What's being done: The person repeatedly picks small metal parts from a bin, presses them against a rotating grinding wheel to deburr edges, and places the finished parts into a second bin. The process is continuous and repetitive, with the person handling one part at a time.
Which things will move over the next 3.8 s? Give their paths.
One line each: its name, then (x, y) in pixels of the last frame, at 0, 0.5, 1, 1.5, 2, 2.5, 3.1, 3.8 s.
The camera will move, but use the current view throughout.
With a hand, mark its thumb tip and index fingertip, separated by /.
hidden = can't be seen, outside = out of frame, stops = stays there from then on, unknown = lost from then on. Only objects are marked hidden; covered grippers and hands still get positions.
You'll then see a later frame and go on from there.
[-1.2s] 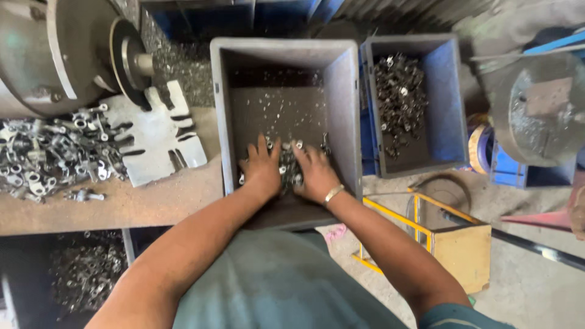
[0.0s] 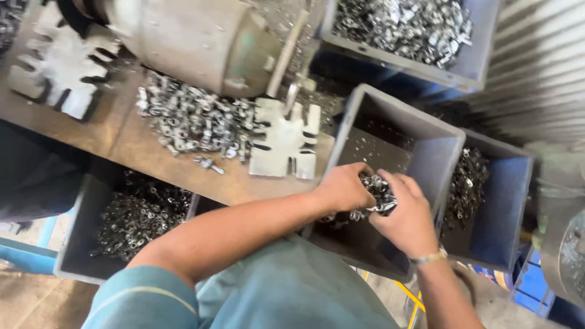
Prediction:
handful of small metal parts: (378, 194) (227, 113) hidden hidden hidden hidden hidden hidden
small metal lever part with ring end: hidden hidden hidden hidden hidden (260, 173) (287, 128) (289, 119)
left hand: (376, 200)/(373, 173) (228, 136)/(204, 92) (226, 160)/(220, 128) (235, 164)/(236, 154) (232, 156)/(236, 147) (251, 174)/(262, 165) (243, 197)/(248, 187) (223, 149)/(228, 135)
right hand: (374, 212)/(382, 170) (236, 123)/(225, 79) (328, 213)/(331, 206) (352, 182)/(358, 178) (281, 179)/(284, 173) (260, 182)/(273, 170) (280, 133)/(295, 131) (283, 129)/(299, 127)

